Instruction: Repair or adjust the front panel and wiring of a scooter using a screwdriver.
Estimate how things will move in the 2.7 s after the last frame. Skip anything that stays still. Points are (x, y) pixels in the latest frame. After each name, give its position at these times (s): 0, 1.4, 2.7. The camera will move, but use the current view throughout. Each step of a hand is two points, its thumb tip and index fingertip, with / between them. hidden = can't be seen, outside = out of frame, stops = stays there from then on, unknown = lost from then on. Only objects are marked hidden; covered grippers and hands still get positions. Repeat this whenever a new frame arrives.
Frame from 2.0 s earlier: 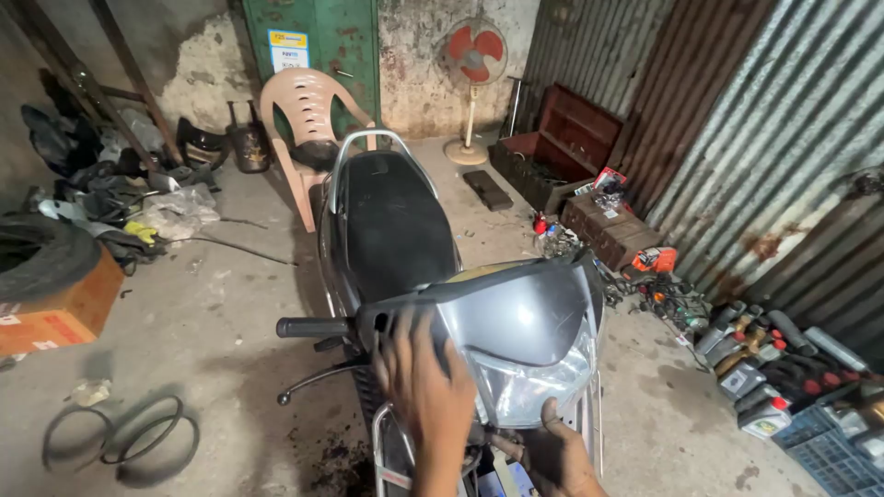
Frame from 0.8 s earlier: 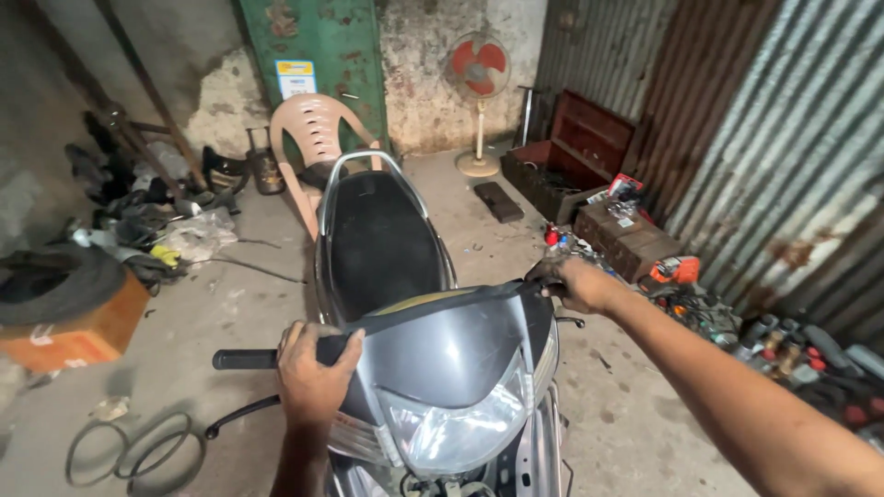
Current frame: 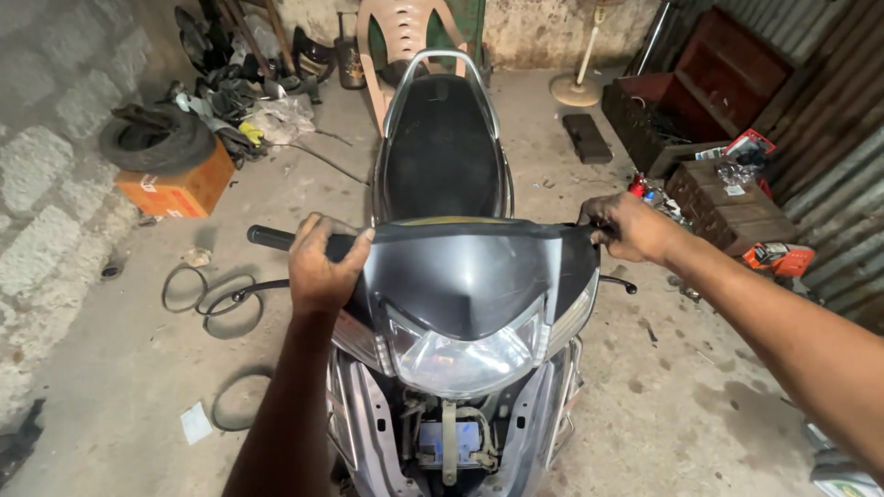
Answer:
scooter handlebar with grey headlight cowl: (460, 293) (464, 263) (554, 197)
left hand: (369, 236)/(351, 238) (432, 335)/(410, 338) (458, 173)/(434, 208)
right hand: (602, 237)/(592, 224) (602, 213)/(599, 200) (638, 192)/(621, 171)

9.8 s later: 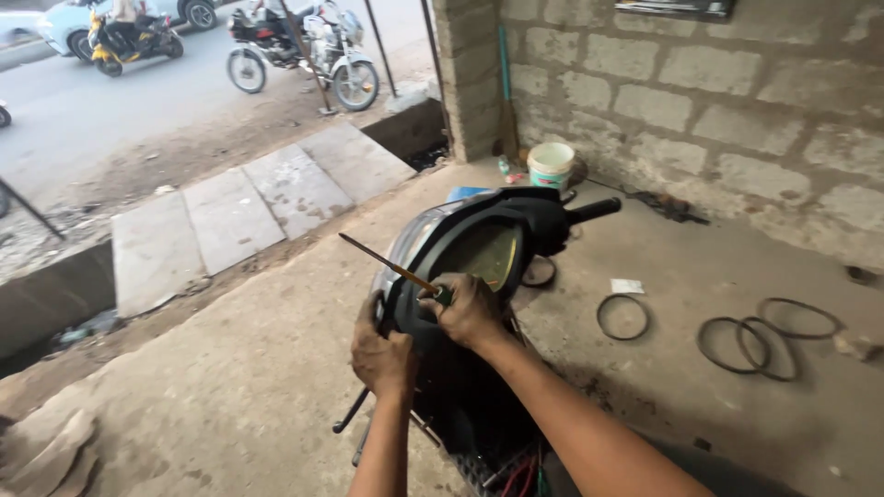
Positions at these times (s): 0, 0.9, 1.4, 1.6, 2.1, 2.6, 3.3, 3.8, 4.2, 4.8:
yellow and green screwdriver: (407, 275) (376, 270) (383, 284) (379, 277) (408, 264) (464, 357) (457, 344) (457, 329) (457, 326) (452, 320)
left hand: (388, 326)/(376, 298) (387, 323)/(378, 296) (391, 335)/(380, 302) (393, 321)/(373, 329) (396, 321)/(384, 339) (395, 323)/(383, 338) (397, 325)/(380, 334) stops
right hand: (419, 303)/(428, 294) (396, 293)/(411, 274) (410, 287)/(393, 271) (410, 282)/(394, 268) (416, 282)/(415, 270) (487, 388)/(484, 365) (481, 373)/(479, 348) (477, 351)/(496, 341) (471, 342)/(492, 345) (467, 342)/(494, 346)

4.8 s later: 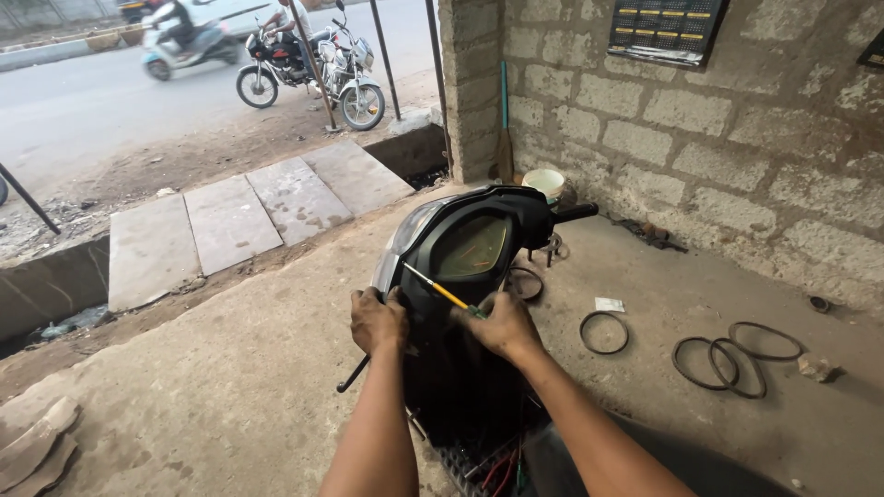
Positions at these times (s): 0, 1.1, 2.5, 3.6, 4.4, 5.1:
yellow and green screwdriver: (446, 293) (451, 292) (580, 395) (556, 404) (560, 402) (589, 382)
left hand: (398, 292)/(381, 302) (401, 292)/(383, 301) (499, 413)/(498, 396) (515, 480)/(510, 472) (521, 482)/(516, 474) (534, 326)/(541, 326)
right hand: (458, 312)/(483, 319) (464, 308)/(486, 310) (582, 405)/(590, 395) (572, 417)/(572, 415) (579, 417)/(578, 418) (612, 411)/(607, 385)

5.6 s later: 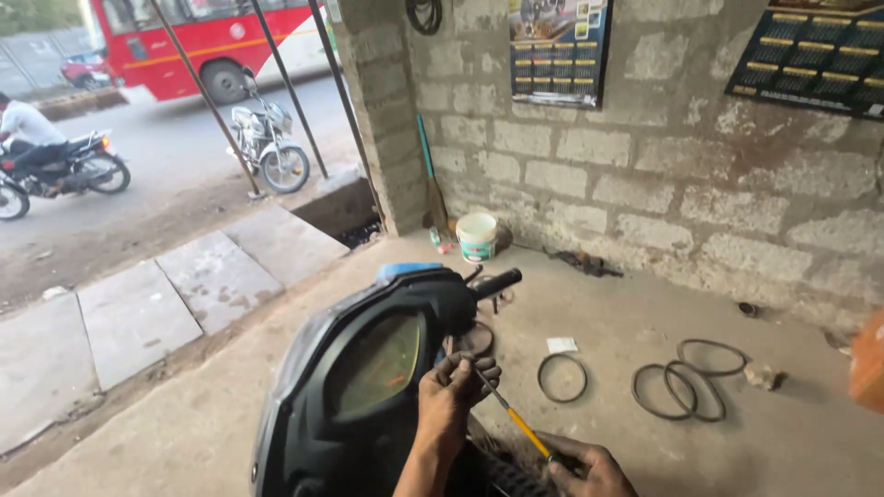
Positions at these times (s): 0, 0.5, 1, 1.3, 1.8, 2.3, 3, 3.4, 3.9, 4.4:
scooter handlebar with grey headlight cowl: (362, 380) (362, 380) (386, 355) (391, 355) (390, 361) (388, 365) (395, 369) (396, 369) (389, 371) (390, 372)
yellow and green screwdriver: (519, 422) (501, 376) (516, 357) (524, 356) (523, 360) (505, 358) (512, 349) (492, 346) (406, 314) (397, 310)
left hand: (464, 358)/(474, 358) (466, 307)/(477, 298) (454, 283)/(434, 265) (462, 289)/(433, 268) (461, 288)/(439, 273) (462, 286)/(449, 272) (463, 285)/(447, 280) (372, 302)/(368, 308) (379, 313)/(365, 313) (380, 319)/(366, 307)
right hand: (548, 467)/(538, 439) (519, 421)/(507, 387) (522, 387)/(523, 370) (532, 389)/(532, 371) (530, 391)/(529, 372) (517, 395)/(509, 374) (518, 376)/(516, 360) (492, 368)/(488, 357) (415, 331)/(414, 315) (409, 326)/(407, 312)

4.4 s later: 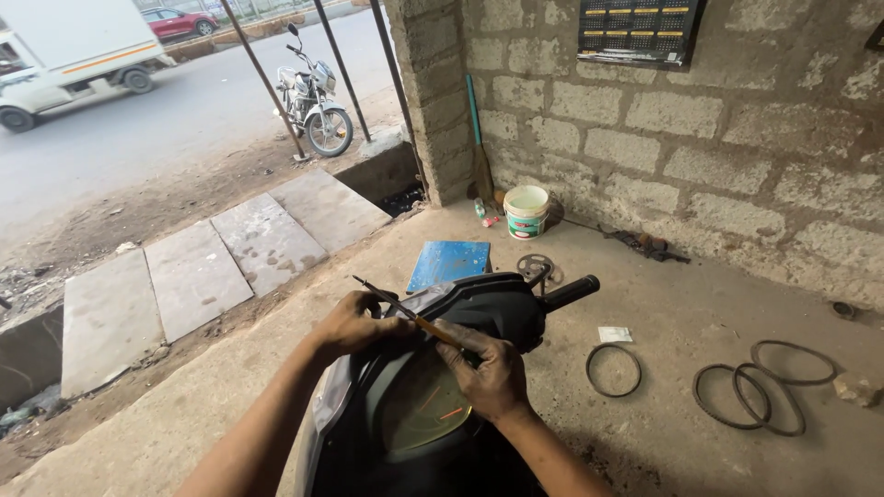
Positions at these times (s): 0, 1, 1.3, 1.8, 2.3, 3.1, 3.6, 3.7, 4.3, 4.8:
scooter handlebar with grey headlight cowl: (417, 380) (417, 386) (425, 374) (420, 363) (433, 358) (428, 366) (422, 361) (423, 362) (422, 359) (424, 349)
yellow and green screwdriver: (425, 326) (426, 327) (474, 318) (541, 347) (533, 366) (507, 331) (503, 313) (503, 312) (520, 315) (517, 319)
left hand: (406, 329)/(392, 308) (419, 331)/(421, 299) (451, 298)/(458, 278) (493, 286)/(483, 276) (480, 277)/(489, 273) (473, 250)/(488, 259) (465, 243)/(481, 255) (465, 242)/(481, 255) (473, 241)/(489, 252) (478, 237)/(494, 261)
right hand: (439, 346)/(437, 327) (438, 347)/(436, 329) (479, 344)/(472, 331) (544, 373)/(540, 365) (553, 389)/(545, 374) (539, 358)/(527, 336) (546, 339)/(545, 332) (544, 339)/(546, 335) (541, 337)/(563, 342) (542, 334)/(554, 360)

